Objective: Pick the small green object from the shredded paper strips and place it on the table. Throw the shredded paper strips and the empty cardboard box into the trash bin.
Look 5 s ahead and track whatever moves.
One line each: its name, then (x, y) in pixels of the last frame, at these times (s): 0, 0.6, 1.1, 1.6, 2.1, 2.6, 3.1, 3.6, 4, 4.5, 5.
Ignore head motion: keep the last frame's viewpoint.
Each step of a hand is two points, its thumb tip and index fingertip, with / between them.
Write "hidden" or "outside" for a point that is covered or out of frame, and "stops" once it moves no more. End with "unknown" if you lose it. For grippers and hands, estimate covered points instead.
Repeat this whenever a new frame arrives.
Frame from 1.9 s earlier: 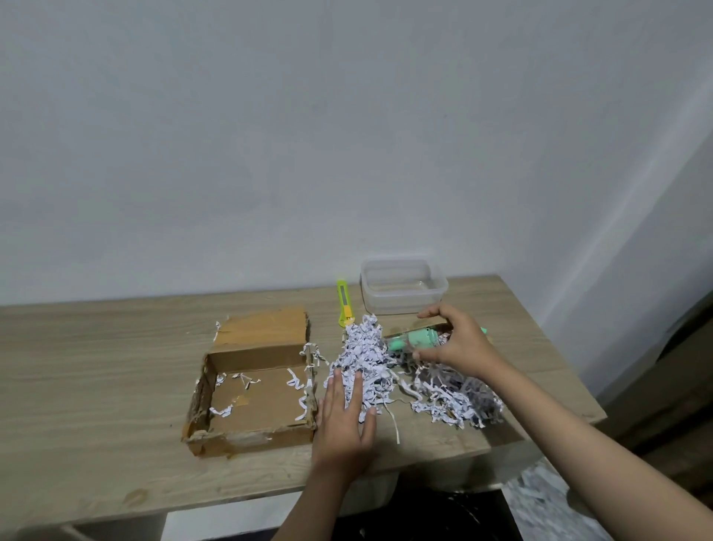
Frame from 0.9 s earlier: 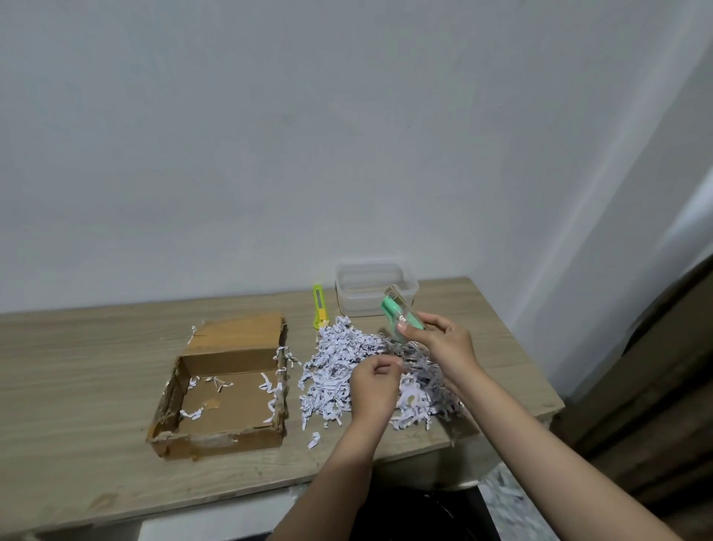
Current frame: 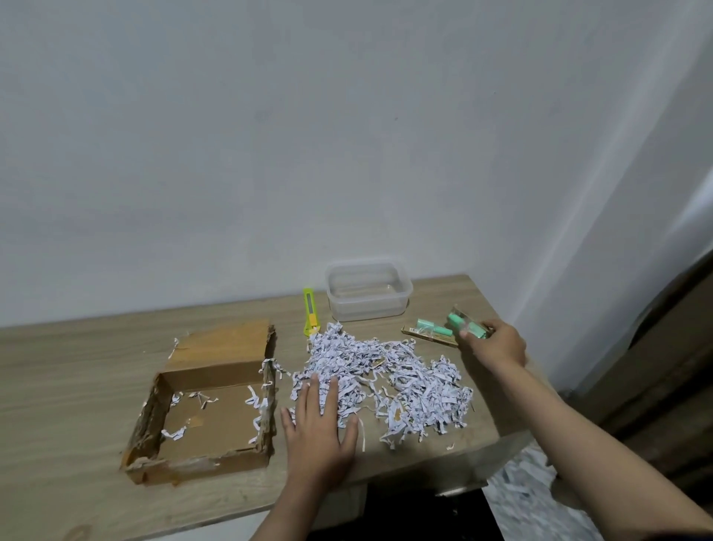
white shredded paper strips: (377, 379) (377, 379) (367, 376) (361, 378) (359, 378) (373, 378) (358, 376) (373, 368) (432, 381) outside outside
brown cardboard box: (208, 409) (208, 409) (208, 409) (208, 409) (209, 393) stops
left hand: (353, 413)/(334, 373) (344, 410)/(307, 377) (339, 368)/(317, 345) (313, 377)/(282, 358) (265, 398)/(276, 379) (358, 366)/(357, 346) (346, 341)/(336, 318) (367, 357)/(369, 346) (425, 371)/(428, 358) (460, 535)/outside (431, 503)/(437, 518)
right hand: (458, 328)/(479, 323) (455, 369)/(470, 353) (411, 357)/(417, 346) (402, 357)/(405, 343) (402, 357)/(406, 344) (401, 348)/(405, 333) (368, 423)/(392, 341) (392, 347)/(385, 342) (457, 373)/(439, 363) outside outside

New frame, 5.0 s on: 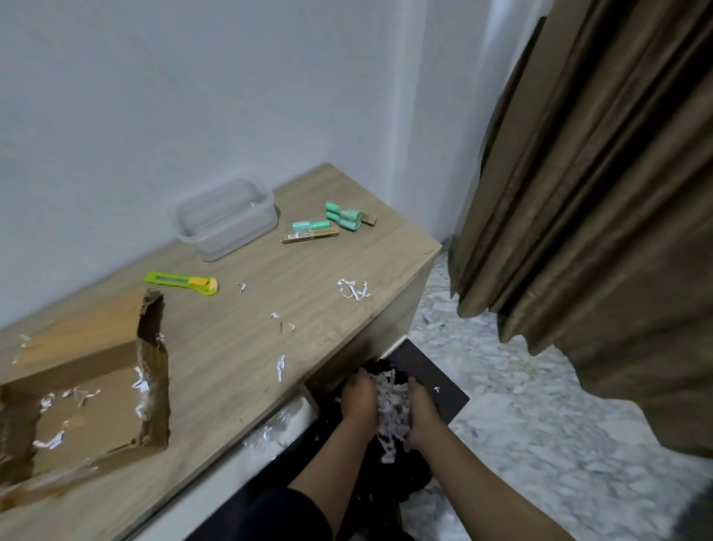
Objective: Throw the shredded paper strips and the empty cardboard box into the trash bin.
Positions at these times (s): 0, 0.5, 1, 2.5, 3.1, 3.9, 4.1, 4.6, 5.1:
white shredded paper strips: (392, 408) (376, 415) stops
brown cardboard box: (80, 402) (80, 402) (80, 402) (80, 402) (80, 402) (83, 404) (47, 428) outside outside
left hand: (362, 371)/(373, 378) (360, 371)/(368, 370) (235, 368)/(216, 342) (222, 368)/(213, 342) (225, 369)/(213, 345) (78, 444)/(16, 423) (32, 476)/outside outside outside
right hand: (411, 379)/(387, 396) (409, 350)/(401, 347) (281, 363)/(303, 296) (253, 332)/(241, 326) (362, 383)/(343, 382) (180, 358)/(179, 342) (168, 349)/(168, 329) (149, 356)/(137, 358) outside

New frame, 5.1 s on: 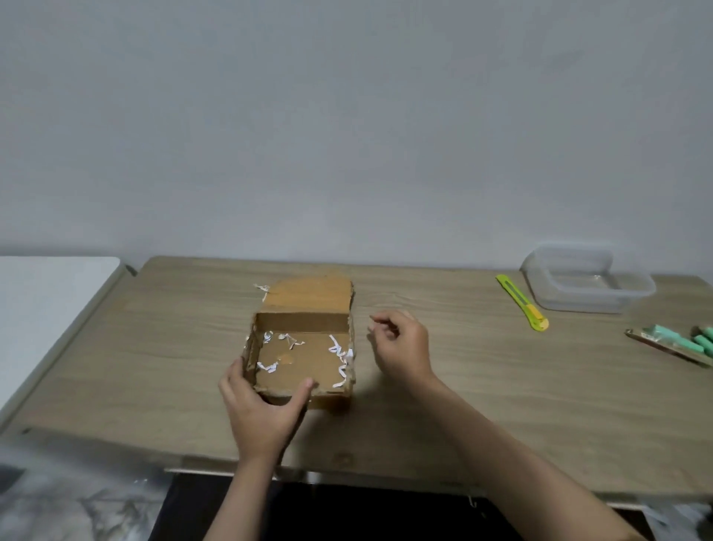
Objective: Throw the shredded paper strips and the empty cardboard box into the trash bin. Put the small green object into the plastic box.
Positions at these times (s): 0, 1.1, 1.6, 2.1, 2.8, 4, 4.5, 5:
green tube bundle on cardboard: (704, 340) (704, 340) (704, 340) (704, 340) (704, 340) (704, 340) (673, 330) (677, 336)
brown cardboard box: (302, 346) (362, 374) (370, 401) outside outside hidden hidden hidden
left hand: (315, 382)/(247, 356) (345, 419)/(312, 375) (327, 426)/(319, 398) outside outside (596, 285)/(550, 261) stops
right hand: (376, 325)/(370, 320) (431, 325)/(402, 337) (409, 425)/(418, 392) outside outside (649, 343)/(675, 312) (658, 349)/(660, 323) (659, 352)/(664, 332)

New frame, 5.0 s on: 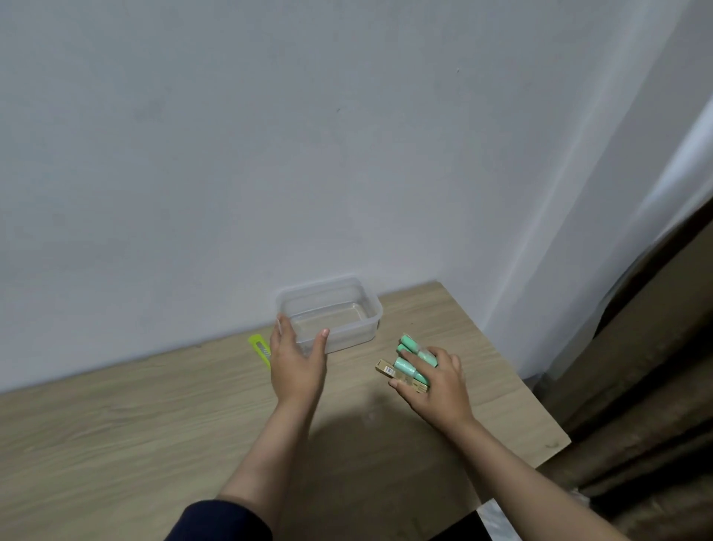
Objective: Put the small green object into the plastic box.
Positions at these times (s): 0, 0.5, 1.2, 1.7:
green tube bundle on cardboard: (418, 350) (382, 279) (316, 307) (313, 319)
green tube on cardboard strip: (404, 374) (384, 302) (323, 316) (315, 331)
right hand: (392, 381)/(401, 354) (370, 316)/(370, 275) (323, 328)/(308, 309) (321, 329)/(314, 313)

